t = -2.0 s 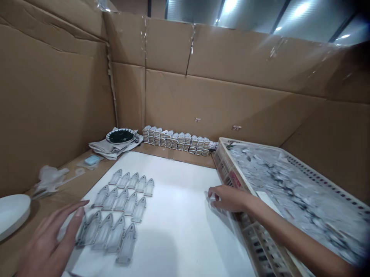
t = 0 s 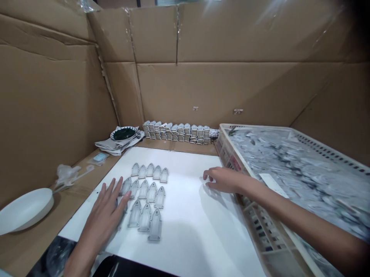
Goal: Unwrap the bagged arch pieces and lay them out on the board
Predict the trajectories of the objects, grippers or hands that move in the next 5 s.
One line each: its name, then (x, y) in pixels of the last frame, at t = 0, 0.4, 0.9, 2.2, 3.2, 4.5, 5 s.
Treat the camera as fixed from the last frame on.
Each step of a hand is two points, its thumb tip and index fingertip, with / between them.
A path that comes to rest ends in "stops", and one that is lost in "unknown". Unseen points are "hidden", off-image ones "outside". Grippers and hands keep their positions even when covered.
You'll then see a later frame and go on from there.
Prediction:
grey arch piece: (160, 198) (160, 198) (159, 197) (164, 175) (156, 171) (149, 169) (149, 168)
grey arch piece: (164, 175) (164, 175) (164, 175) (165, 177) (156, 172) (150, 171) (149, 169)
grey arch piece: (157, 173) (157, 173) (157, 173) (157, 173) (156, 174) (151, 172) (150, 170)
left hand: (128, 195)/(122, 179) (132, 200)/(128, 184) (119, 201)/(121, 189) (120, 203)/(121, 193) (120, 205)/(120, 194) (114, 206)/(117, 196) (115, 206)/(117, 196)
right hand: (210, 184)/(204, 180) (166, 206)/(162, 190) (160, 210)/(159, 189) (163, 186)/(164, 170) (154, 182)/(155, 167) (150, 180)/(147, 166) (149, 178)/(146, 165)

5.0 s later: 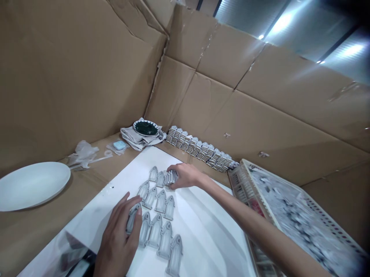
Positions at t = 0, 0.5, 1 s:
grey arch piece: (171, 177) (162, 176) (160, 176)
grey arch piece: (171, 178) (162, 177) (160, 177)
grey arch piece: (170, 179) (161, 178) (160, 178)
grey arch piece: (169, 181) (161, 180) (159, 179)
right hand: (170, 188)/(167, 172) (161, 190)/(159, 172) (158, 190)/(157, 171)

